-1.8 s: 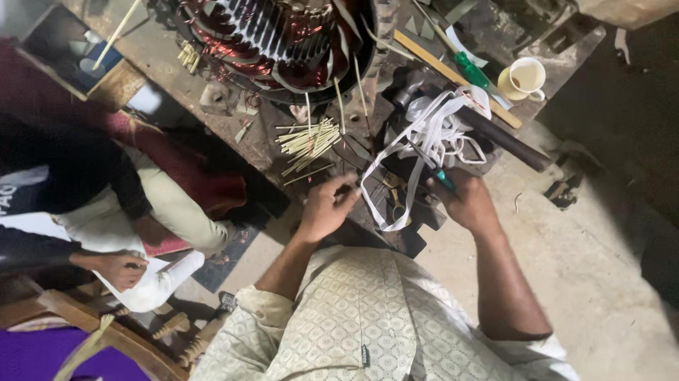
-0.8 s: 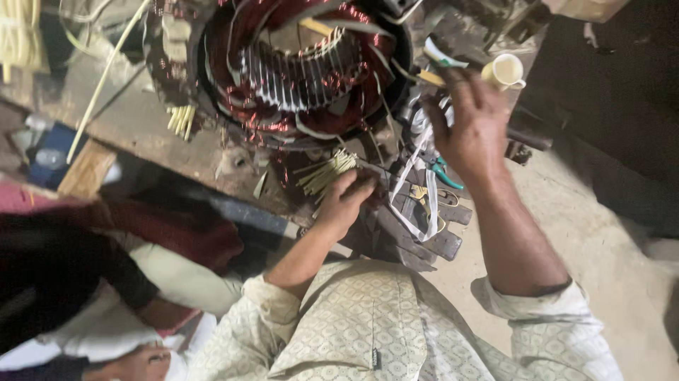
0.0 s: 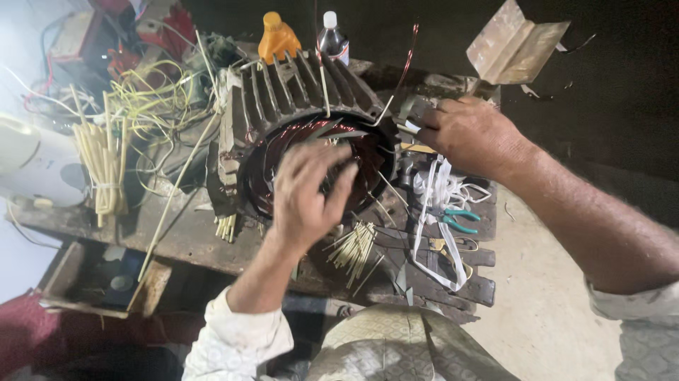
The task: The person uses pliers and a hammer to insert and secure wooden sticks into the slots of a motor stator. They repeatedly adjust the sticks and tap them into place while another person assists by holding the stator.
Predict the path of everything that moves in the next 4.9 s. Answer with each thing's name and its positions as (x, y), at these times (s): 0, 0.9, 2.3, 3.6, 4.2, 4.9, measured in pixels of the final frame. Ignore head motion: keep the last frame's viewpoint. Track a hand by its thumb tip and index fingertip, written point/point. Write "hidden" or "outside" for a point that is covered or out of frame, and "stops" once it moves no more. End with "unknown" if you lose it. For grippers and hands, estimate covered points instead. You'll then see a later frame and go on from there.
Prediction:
sleeved copper lead wire: (397, 89) (398, 101) (402, 144) (420, 137) (401, 127) (412, 131)
left hand: (351, 163)/(343, 145) (403, 148)/(403, 125) (382, 159)/(389, 124) (358, 143)/(378, 131) (346, 138)/(386, 110) (374, 134)/(385, 104)
right hand: (445, 142)/(435, 139) (526, 109)/(529, 106) (425, 160)/(422, 145) (476, 143)/(472, 145) (411, 156)/(412, 133) (449, 141)/(444, 146)

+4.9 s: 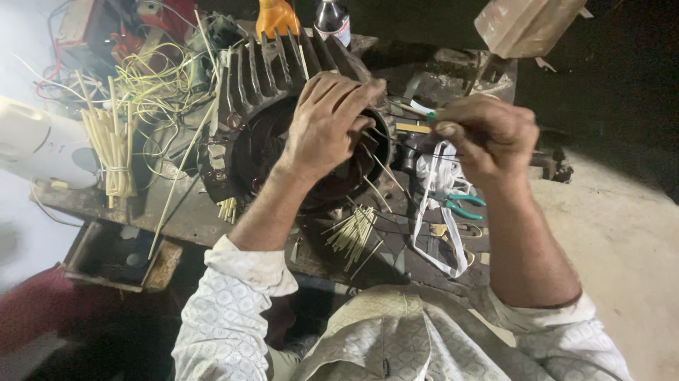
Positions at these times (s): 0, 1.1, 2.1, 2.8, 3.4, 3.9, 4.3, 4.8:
teal-handled pliers: (450, 201) (450, 201) (466, 210) (418, 219) (407, 221) (407, 217) (400, 217) (434, 214)
sleeved copper lead wire: (405, 107) (400, 144) (413, 155) (385, 177) stops
left hand: (369, 111)/(377, 78) (379, 153)/(373, 95) (410, 150)/(427, 158) (392, 229)/(399, 224) (384, 230)/(392, 226) (379, 229)/(386, 226) (383, 230)/(386, 223) (335, 230)/(324, 223)
right hand: (445, 117)/(441, 122) (437, 166)/(442, 150) (459, 217)/(458, 213) (427, 232)/(421, 227) (419, 228)/(412, 223) (412, 227)/(412, 225) (400, 230)/(403, 224) (437, 225)/(432, 224)

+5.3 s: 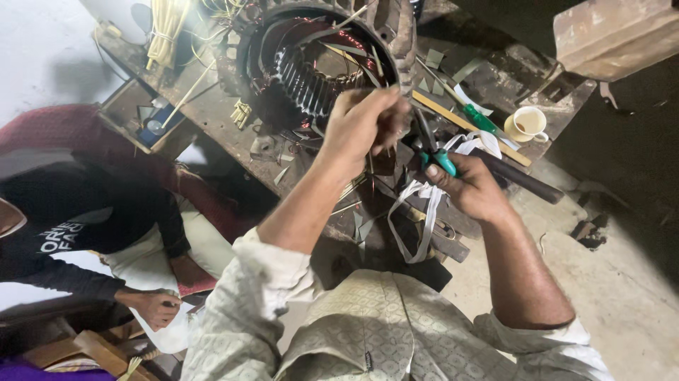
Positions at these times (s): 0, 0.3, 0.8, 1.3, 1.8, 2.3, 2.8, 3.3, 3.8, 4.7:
teal-handled pliers: (434, 155) (404, 163) (393, 155) (394, 155) (375, 144) (440, 164) (448, 159) (411, 180) (296, 125) (369, 262)
sleeved copper lead wire: (355, 15) (355, 15) (355, 15) (355, 15) (355, 15) (355, 15) (370, 1) (302, 34) (304, 48) hidden
left hand: (393, 89)/(401, 113) (351, 142)/(361, 156) (350, 149)/(360, 159) (342, 143)/(350, 157) (356, 147)/(358, 159) (319, 174)/(314, 175) (372, 33)/(366, 1) (279, 29)/(279, 19) (253, 90)/(251, 78) (296, 183)/(294, 180)
right hand: (428, 173)/(422, 173) (401, 181)/(403, 183) (393, 175)/(401, 179) (396, 174)/(408, 178) (372, 163)/(380, 169) (432, 180)/(432, 180) (436, 170)/(429, 172) (404, 198)/(392, 197) (289, 141)/(287, 153) (374, 270)/(375, 269)

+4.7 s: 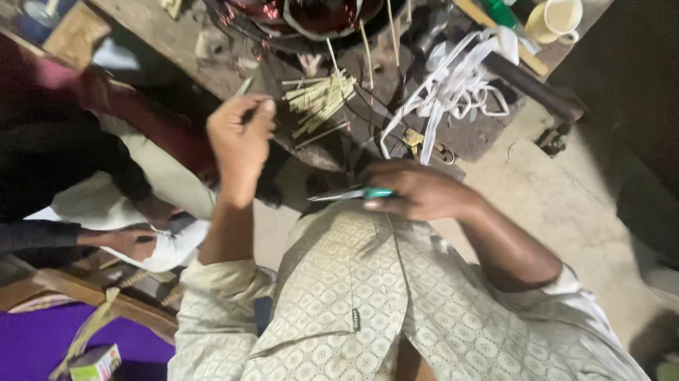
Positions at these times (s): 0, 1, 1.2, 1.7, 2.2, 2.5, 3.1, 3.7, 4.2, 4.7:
teal-handled pliers: (363, 194) (420, 114) (406, 111) (421, 123) (385, 124) (362, 116) (341, 119) (339, 120) (346, 120) (347, 121)
left hand: (266, 97)/(262, 92) (398, 128)/(407, 127) (394, 126)/(403, 125) (390, 136)/(388, 138) (333, 131)/(341, 129) (329, 122)/(336, 120) (328, 129)/(329, 127) (322, 126)/(320, 128) (281, 82)/(249, 30) (285, 91)/(242, 37)
right hand: (370, 203)/(368, 200) (427, 130)/(424, 119) (414, 129)/(415, 122) (432, 136)/(436, 141) (388, 137)/(392, 134) (369, 129)/(374, 125) (352, 132)/(356, 125) (342, 134)/(353, 127) (347, 132)/(358, 126) (347, 133)/(359, 129)

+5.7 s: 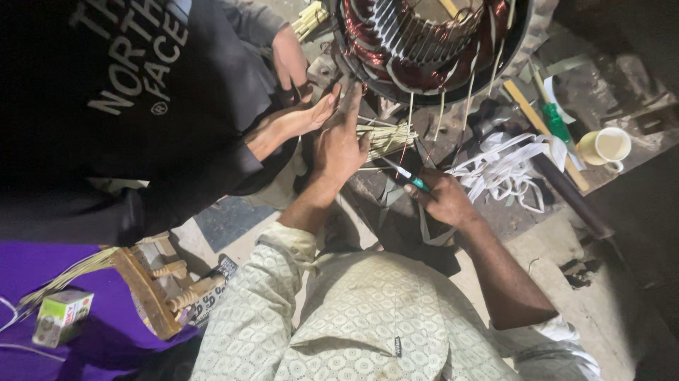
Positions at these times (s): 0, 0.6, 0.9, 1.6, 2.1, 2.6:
left hand: (368, 138)/(352, 84) (365, 136)/(347, 90) (360, 117)/(327, 64) (351, 99)/(324, 41) (336, 58)/outside (323, 2)/outside

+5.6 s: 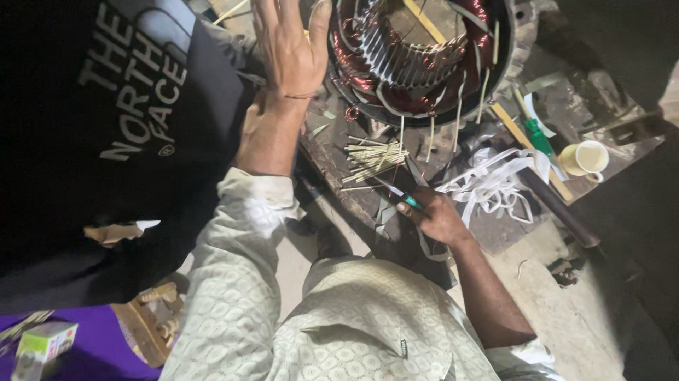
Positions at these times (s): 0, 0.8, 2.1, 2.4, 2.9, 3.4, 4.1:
teal-handled pliers: (404, 197) (405, 200) (405, 192) (402, 190) (419, 200) (425, 198) (441, 191)
right hand: (399, 208)/(408, 205) (401, 208)/(409, 205) (399, 204)/(407, 202) (403, 198)/(410, 188) (416, 207)/(426, 198) (421, 206)/(433, 191) (437, 205)/(444, 201)

